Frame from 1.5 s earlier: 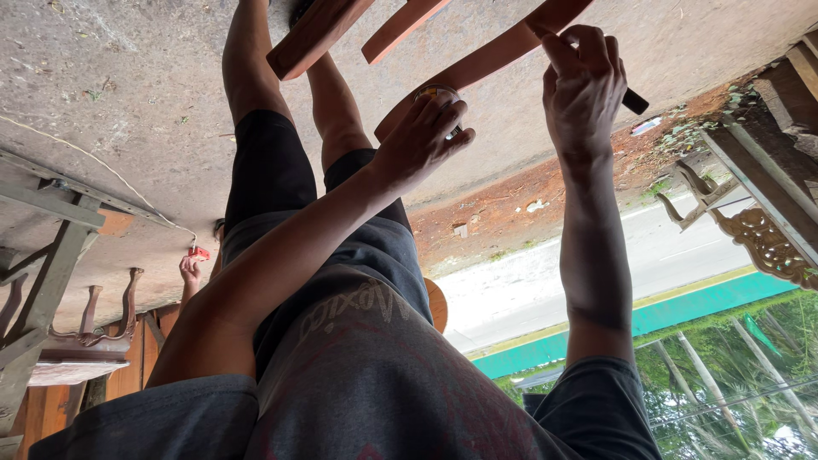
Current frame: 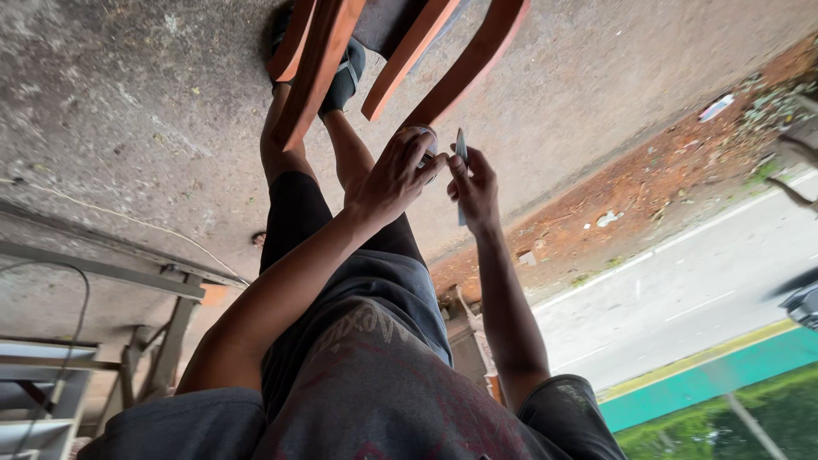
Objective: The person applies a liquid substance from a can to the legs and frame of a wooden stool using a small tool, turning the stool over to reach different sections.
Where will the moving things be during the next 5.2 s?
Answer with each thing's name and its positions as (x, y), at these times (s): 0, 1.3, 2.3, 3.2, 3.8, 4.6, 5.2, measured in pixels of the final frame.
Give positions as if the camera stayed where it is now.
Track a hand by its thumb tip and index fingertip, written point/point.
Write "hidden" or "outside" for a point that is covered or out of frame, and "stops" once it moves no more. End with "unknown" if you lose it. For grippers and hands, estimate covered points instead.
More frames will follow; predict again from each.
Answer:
reddish carved wooden stool: (390, 38) outside outside stops
small round metal can: (419, 144) (427, 181) (364, 118) (390, 65) (384, 70) (377, 56) (378, 57)
thin metal blade tool: (461, 176) (422, 234) outside outside outside outside outside
left hand: (419, 172)/(441, 152) (463, 79)/(447, 6) (382, 135)/(363, 83) (404, 80)/(386, 39) (392, 74)/(381, 45) (402, 64)/(389, 38) (402, 66)/(388, 37)
right hand: (451, 158)/(451, 149) (436, 193)/(425, 191) outside outside outside outside outside

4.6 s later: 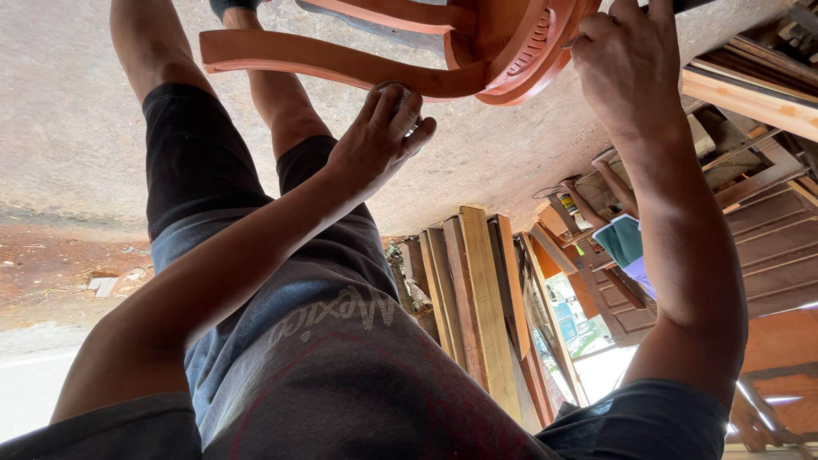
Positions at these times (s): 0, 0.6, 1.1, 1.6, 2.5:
reddish carved wooden stool: (428, 45) (428, 45) (428, 45) (428, 45) outside
small round metal can: (397, 109) (397, 109) (393, 109) (402, 149) (368, 214)
thin metal blade tool: (639, 20) (662, 23) (640, 58) (431, 183) (361, 258)
left hand: (403, 134)/(428, 118) (400, 135)/(429, 117) (397, 132)/(421, 118) (400, 179)/(424, 132) (381, 89)/(409, 38)
right hand: (590, 46)/(587, 55) (596, 39)/(589, 52) (612, 56)/(596, 53) (447, 148)/(430, 135) (372, 232)/(370, 216)

